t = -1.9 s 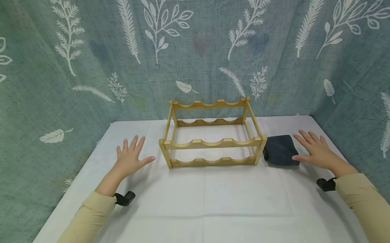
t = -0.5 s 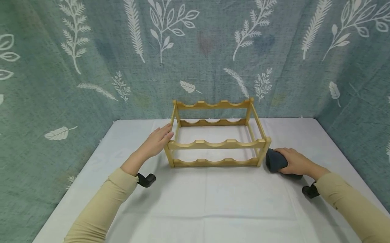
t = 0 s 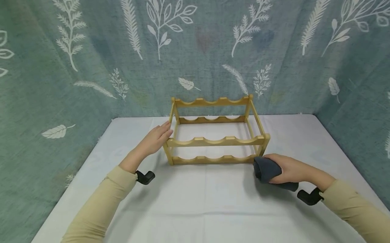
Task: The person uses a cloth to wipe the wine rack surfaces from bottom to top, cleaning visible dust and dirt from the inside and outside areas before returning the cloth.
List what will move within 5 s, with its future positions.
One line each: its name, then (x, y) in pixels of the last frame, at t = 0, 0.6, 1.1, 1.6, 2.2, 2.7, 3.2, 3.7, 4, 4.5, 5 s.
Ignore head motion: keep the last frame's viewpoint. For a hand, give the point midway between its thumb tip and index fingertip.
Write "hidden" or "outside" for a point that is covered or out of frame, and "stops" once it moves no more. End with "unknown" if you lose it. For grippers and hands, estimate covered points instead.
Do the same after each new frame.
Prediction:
dark blue-gray folded cloth: (271, 173) (204, 178) (183, 172) (182, 173) (183, 173) (178, 173) (217, 169) (251, 169) (261, 168) (222, 172) (180, 170)
right hand: (255, 168) (191, 173) (169, 167) (172, 175) (176, 176) (172, 175) (210, 171) (244, 170) (254, 169) (215, 173) (174, 170)

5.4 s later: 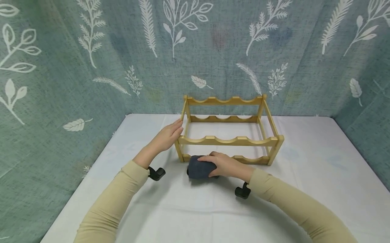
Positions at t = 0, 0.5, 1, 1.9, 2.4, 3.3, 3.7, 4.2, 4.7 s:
dark blue-gray folded cloth: (202, 167) (241, 168) (265, 169) (287, 157) (280, 165) (239, 158) (191, 154) (201, 152) (246, 152)
right hand: (196, 169) (234, 169) (259, 170) (281, 158) (275, 166) (232, 158) (186, 152) (197, 150) (240, 151)

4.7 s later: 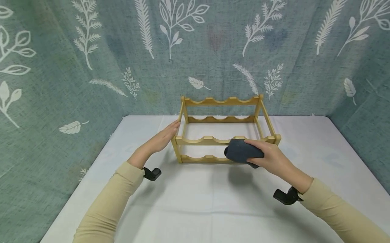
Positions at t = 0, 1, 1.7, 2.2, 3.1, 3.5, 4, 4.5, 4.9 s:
dark blue-gray folded cloth: (244, 152) (261, 154) (186, 152) (224, 151) (269, 156) (264, 132) (250, 114) (215, 118) (199, 132)
wooden two-tier wine rack: (224, 131) (224, 131) (224, 131) (224, 131) (224, 131) (225, 133) (230, 145) stops
right hand: (238, 151) (254, 152) (183, 150) (218, 149) (262, 152) (257, 129) (243, 111) (208, 115) (190, 131)

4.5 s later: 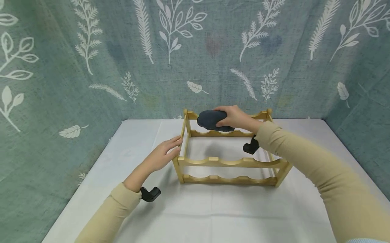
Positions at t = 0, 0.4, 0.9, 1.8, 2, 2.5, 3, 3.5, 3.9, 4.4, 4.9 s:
dark blue-gray folded cloth: (214, 121) (198, 135) (208, 136) (250, 137) (237, 138) (200, 137) (229, 136) (249, 136) (247, 136) (205, 123) (203, 120)
right hand: (207, 118) (189, 133) (201, 135) (242, 136) (227, 134) (193, 136) (221, 135) (243, 135) (240, 133) (199, 122) (197, 118)

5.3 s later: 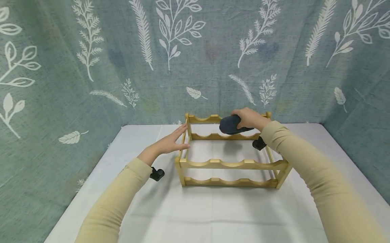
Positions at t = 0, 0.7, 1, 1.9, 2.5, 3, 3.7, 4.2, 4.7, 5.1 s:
dark blue-gray folded cloth: (234, 125) (229, 125) (201, 124) (256, 123) (271, 108) (273, 108) (272, 112) (277, 118) (282, 103) (267, 113)
wooden two-tier wine rack: (231, 151) (231, 151) (231, 151) (231, 151) (231, 151) (231, 151) (229, 151) (223, 146) stops
right hand: (226, 122) (221, 122) (195, 121) (249, 117) (264, 102) (268, 104) (266, 109) (270, 115) (275, 100) (261, 110)

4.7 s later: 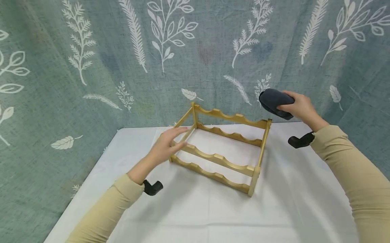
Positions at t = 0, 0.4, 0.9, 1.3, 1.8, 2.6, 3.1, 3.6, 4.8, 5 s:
dark blue-gray folded cloth: (277, 103) (262, 113) (273, 132) (281, 147) (270, 156) (261, 136) (253, 150) (201, 204) (259, 197) (259, 198)
wooden two-tier wine rack: (219, 148) (218, 148) (223, 154) (228, 153) (228, 146) (226, 145) stops
left hand: (182, 137) (218, 161) (207, 169) (198, 160) (191, 144) (192, 152) (190, 149) stops
right hand: (269, 100) (256, 110) (265, 127) (270, 142) (261, 151) (255, 134) (246, 149) (197, 202) (252, 195) (251, 197)

